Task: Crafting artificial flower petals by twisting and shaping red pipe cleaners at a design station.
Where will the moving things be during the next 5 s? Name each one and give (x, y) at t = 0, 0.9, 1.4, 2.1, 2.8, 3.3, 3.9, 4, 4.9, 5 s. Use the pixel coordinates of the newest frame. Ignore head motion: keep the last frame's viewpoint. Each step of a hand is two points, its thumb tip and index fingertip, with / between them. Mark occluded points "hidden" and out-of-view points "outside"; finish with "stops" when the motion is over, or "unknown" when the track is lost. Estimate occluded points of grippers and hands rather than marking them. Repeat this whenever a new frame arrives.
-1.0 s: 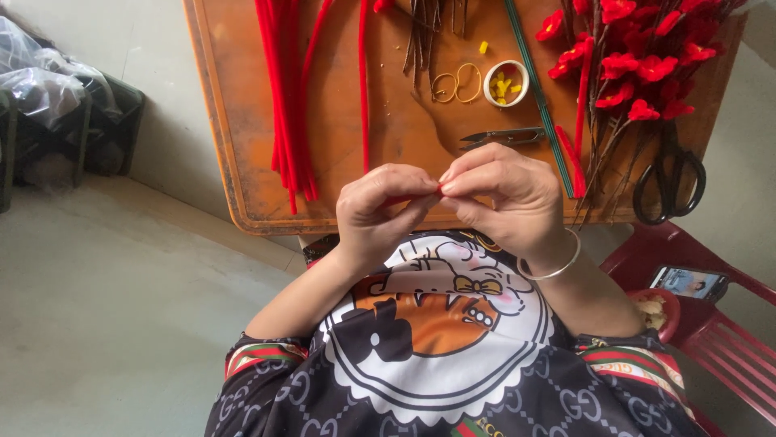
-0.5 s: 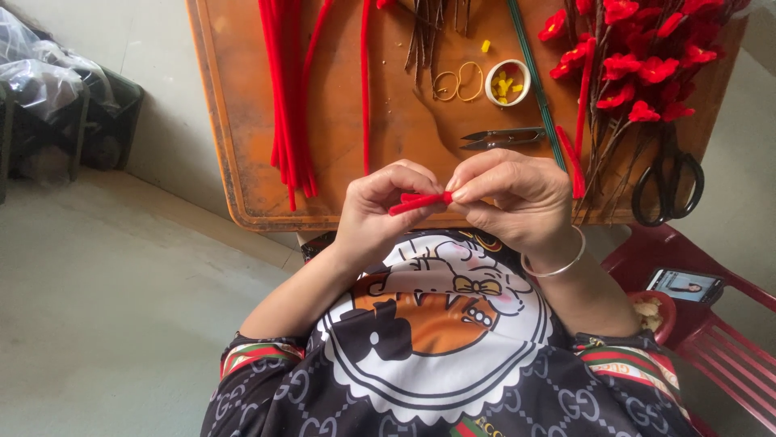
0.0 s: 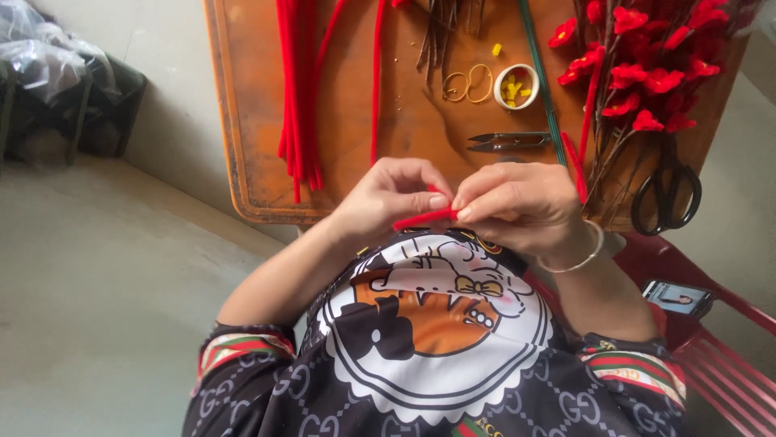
short twisted red pipe cleaner: (440, 214) (451, 208) (444, 219) (443, 210) (447, 221) (453, 216) (449, 228) (453, 230) (454, 219) (452, 219)
left hand: (450, 205)/(451, 200) (455, 211)/(440, 215) (435, 196)/(427, 210) (450, 227)/(435, 210) (438, 216)/(436, 215) (459, 230)/(435, 227) (447, 227)/(442, 231) (450, 233)/(446, 233) (456, 225)/(435, 213) (454, 227)/(447, 222)
right hand: (454, 224)/(465, 225) (467, 224)/(468, 226) (450, 227)/(462, 222) (459, 221)/(456, 222) (457, 232)/(465, 227) (453, 220)/(463, 214) (456, 239)/(460, 236) (460, 236)/(469, 231) stops

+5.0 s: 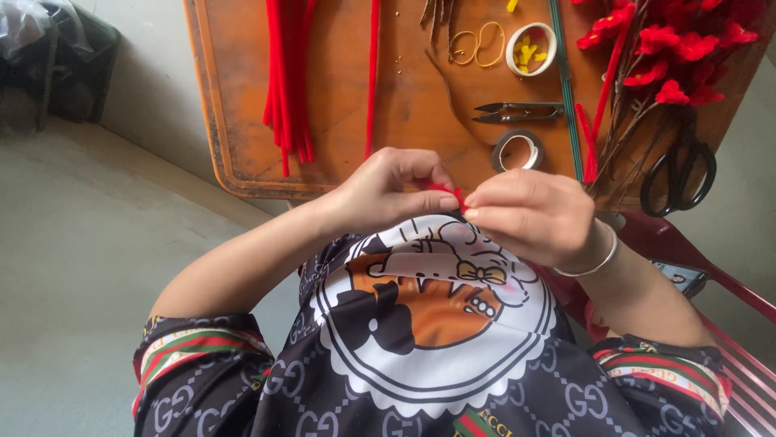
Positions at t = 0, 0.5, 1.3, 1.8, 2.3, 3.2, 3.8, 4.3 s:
short twisted red pipe cleaner: (457, 198) (470, 208) (457, 204) (470, 200) (482, 190) (494, 171) (493, 163) (473, 180)
left hand: (458, 207)/(451, 201) (461, 210)/(468, 211) (454, 214)/(445, 206) (456, 204)/(446, 202) (478, 198)/(476, 189) (475, 180)/(486, 170) (483, 170)/(485, 162) (466, 176)/(467, 168)
right hand: (472, 216)/(469, 221) (475, 215)/(485, 211) (471, 214)/(471, 219) (476, 209)/(489, 204) (477, 194)/(489, 197) (484, 176)/(501, 178) (488, 167)/(504, 168) (467, 211)/(497, 147)

